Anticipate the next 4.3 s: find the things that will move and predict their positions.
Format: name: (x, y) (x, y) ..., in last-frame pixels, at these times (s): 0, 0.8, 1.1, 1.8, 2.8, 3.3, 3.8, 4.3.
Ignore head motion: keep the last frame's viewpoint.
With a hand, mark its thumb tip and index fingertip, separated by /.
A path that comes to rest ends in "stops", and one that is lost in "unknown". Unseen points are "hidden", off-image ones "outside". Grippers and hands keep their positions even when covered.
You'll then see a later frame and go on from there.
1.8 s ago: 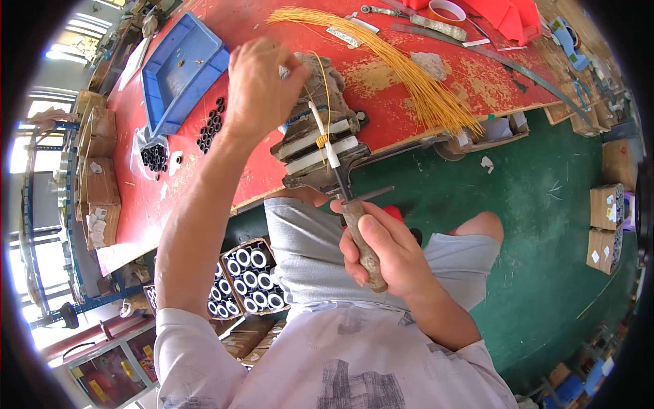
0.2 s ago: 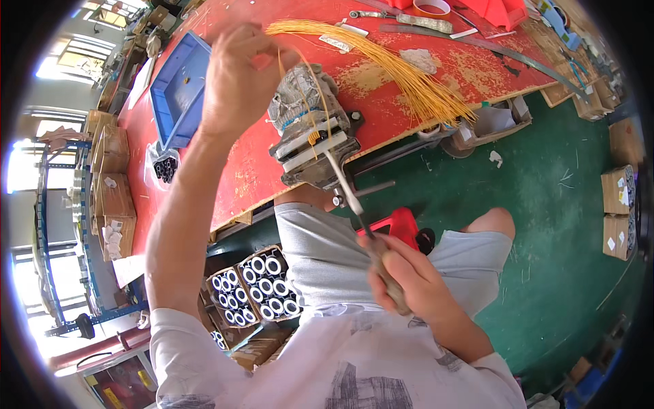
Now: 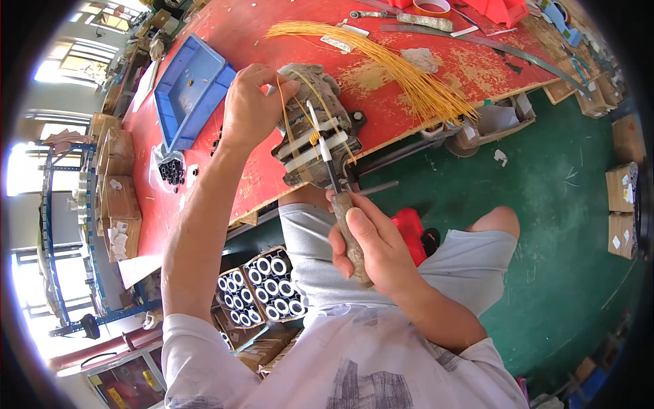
white-tipped hook tool with wooden handle: (337, 189) (363, 226) (352, 212) (347, 213) (332, 201) (376, 260) (326, 195) (388, 274)
left hand: (294, 87)/(280, 84) (298, 53)/(292, 50) (293, 90)/(283, 90) (304, 62)/(293, 57) (308, 77)/(296, 74) (325, 139)/(322, 125) (293, 80)/(287, 74) (322, 146)/(342, 118)
right hand: (354, 209)/(327, 200) (383, 256)/(357, 246) (371, 233)/(345, 222) (360, 243)/(330, 237) (355, 222)/(314, 218) (392, 293)/(362, 286) (328, 221)/(299, 219) (407, 302)/(370, 306)

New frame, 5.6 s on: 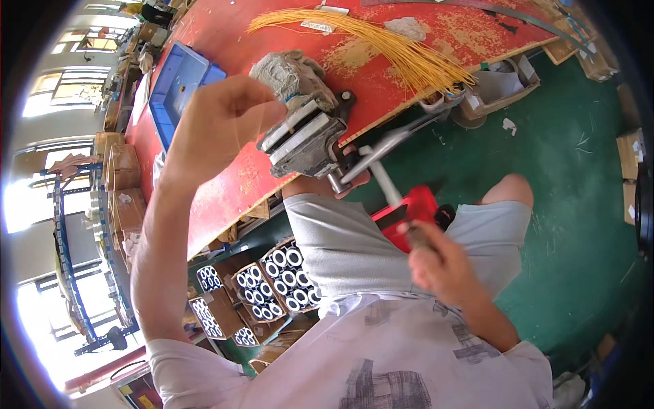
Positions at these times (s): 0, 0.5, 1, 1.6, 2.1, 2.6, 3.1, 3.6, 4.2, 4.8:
white-tipped hook tool with wooden handle: (403, 217) (400, 216) (468, 181) (358, 249) (329, 261) (432, 169) (383, 216) (366, 174) (399, 237) (378, 200)
small black ring core wound with yellow wire: hidden (282, 143) (285, 146) (279, 146) (276, 147) (278, 144) (299, 135) (314, 134) (295, 139) (307, 136)
steel vise handle bar: (370, 161) (359, 176) (385, 161) (301, 204) (298, 211) (382, 162) (370, 164) stops
left hand: (274, 110)/(269, 112) (278, 156)/(273, 145) (281, 159)/(276, 147) (277, 157)/(271, 146) (271, 158)/(264, 148) (261, 153)/(262, 152) (249, 116)/(255, 116) (270, 84)/(277, 83) (311, 161)/(274, 152) (274, 110)/(271, 107)
right hand: (414, 248)/(404, 232) (410, 243)/(403, 228) (467, 216)/(460, 187) (376, 276)/(370, 240) (347, 281)/(342, 249) (435, 201)/(425, 183) (399, 252)/(392, 218) (381, 212)/(379, 173) (400, 277)/(410, 241) (381, 240)/(384, 206)

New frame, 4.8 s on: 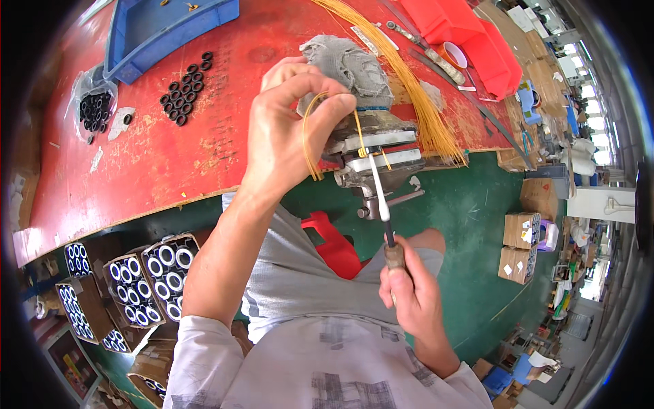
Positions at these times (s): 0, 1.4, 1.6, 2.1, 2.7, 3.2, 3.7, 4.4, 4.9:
white-tipped hook tool with wooden handle: (389, 233) (392, 227) (396, 251) (380, 224) (393, 268) (366, 215) (380, 263) (354, 232) (350, 239)
small black ring core wound with yellow wire: (366, 151) (363, 147) (366, 148) (360, 152) (353, 149) (348, 146) (345, 147) (341, 148) (335, 144)
left hand: (344, 103)/(339, 95) (347, 99)/(339, 93) (329, 134)/(324, 99) (344, 93)/(341, 90) (352, 158)/(373, 146) (345, 108)/(340, 104) (351, 147)/(379, 139) (337, 116)/(326, 114) (340, 78)/(329, 79)
right hand: (392, 270)/(387, 239) (395, 261)/(391, 229) (397, 285)/(399, 253) (387, 261)/(372, 232) (399, 300)/(391, 269) (379, 257)/(361, 231) (390, 294)/(376, 264) (366, 270)/(338, 242) (359, 279)/(335, 254)

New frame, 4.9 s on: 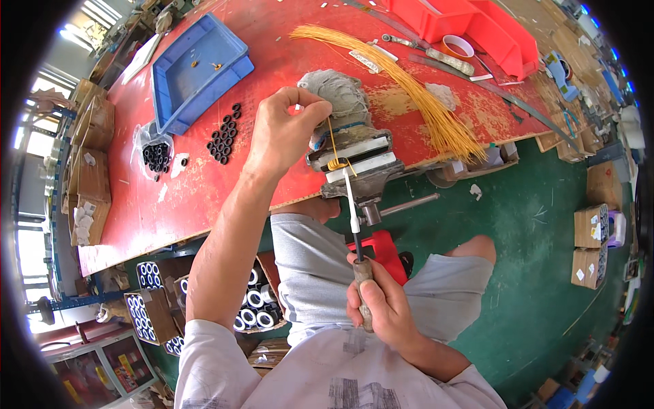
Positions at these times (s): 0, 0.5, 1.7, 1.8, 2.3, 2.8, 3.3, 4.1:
white-tipped hook tool with wooden handle: (359, 245) (349, 234) (367, 259) (370, 263) (362, 275) (416, 251) (380, 252) (360, 260)
small black ring core wound with yellow wire: (337, 164) (333, 160) hidden hidden (331, 162) (332, 162) (333, 161) (311, 151)
steel vise handle bar: (402, 207) (402, 207) (402, 207) (402, 207) (402, 207) (410, 204) (363, 213) (353, 220)
left hand: (324, 108)/(320, 110) (320, 113)/(314, 115) (332, 181)/(345, 169) (334, 178)/(345, 169) (329, 106)/(315, 106) (321, 176)/(320, 154) (324, 174)/(320, 159) (306, 165)/(297, 156)
right hand: (364, 282)/(348, 260) (355, 269)/(337, 246) (379, 297)/(366, 271) (384, 297)/(368, 274) (375, 301)/(361, 288) (414, 279)/(403, 261) (384, 278)/(373, 272) (371, 285)/(370, 265)

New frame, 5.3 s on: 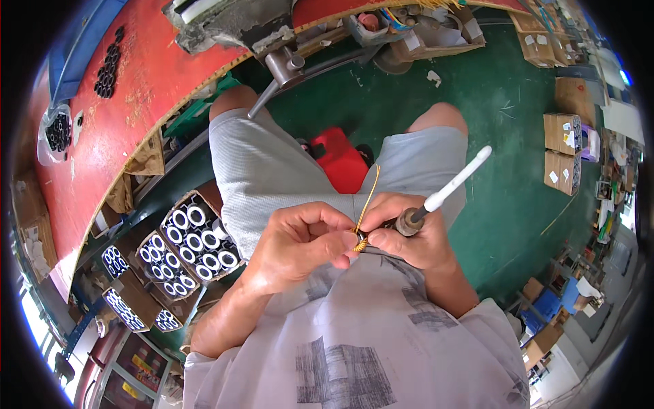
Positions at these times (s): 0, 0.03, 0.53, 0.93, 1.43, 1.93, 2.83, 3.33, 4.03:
white-tipped hook tool with wooden handle: (421, 211) (419, 209) (410, 209) (408, 214) (406, 215) (402, 213) (394, 209) (387, 205) (376, 193)
small black ring core wound with yellow wire: (360, 241) (359, 239) (354, 224) (353, 221) (356, 217) (355, 213) (352, 211) (352, 210) (353, 206)
left hand: (347, 237)/(351, 233) (347, 235)/(351, 232) (344, 220)/(343, 223) (345, 218)/(343, 219) (349, 213)/(345, 216) (348, 210)/(344, 213) (336, 202)/(344, 208) (337, 202)/(343, 207) (339, 201)/(345, 203)
right hand: (369, 238)/(365, 227) (368, 236)/(364, 226) (362, 223)/(360, 214) (360, 223)/(359, 212) (362, 222)/(359, 206) (360, 222)/(359, 206) (358, 222)/(358, 203) (356, 222)/(359, 200) (355, 219)/(360, 197)

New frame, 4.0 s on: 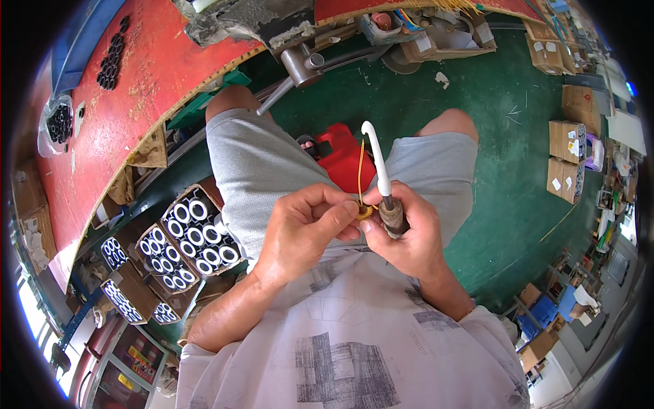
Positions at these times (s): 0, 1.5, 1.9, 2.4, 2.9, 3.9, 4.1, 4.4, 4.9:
white-tipped hook tool with wooden handle: (387, 198) (390, 189) (394, 189) (397, 192) (396, 193) (391, 199) (421, 175) (400, 178) (424, 180)
small black ring core wound with yellow wire: (364, 211) (366, 207) (367, 208) (368, 209) (368, 209) (365, 212) (362, 213) (357, 218) (357, 224)
left hand: (350, 205)/(355, 207) (345, 207)/(357, 204) (348, 210)/(357, 204) (347, 207)/(358, 205) (349, 207)/(358, 206) (353, 204)/(357, 204) (354, 216)/(354, 209) (357, 225)/(355, 216) (356, 232)/(349, 223)
right hand: (364, 223)/(372, 202) (362, 219)/(371, 198) (364, 220)/(373, 200) (363, 220)/(375, 200) (363, 220)/(375, 201) (362, 223)/(368, 202) (380, 211)/(379, 197) (370, 210)/(368, 209) (380, 211)/(379, 216)

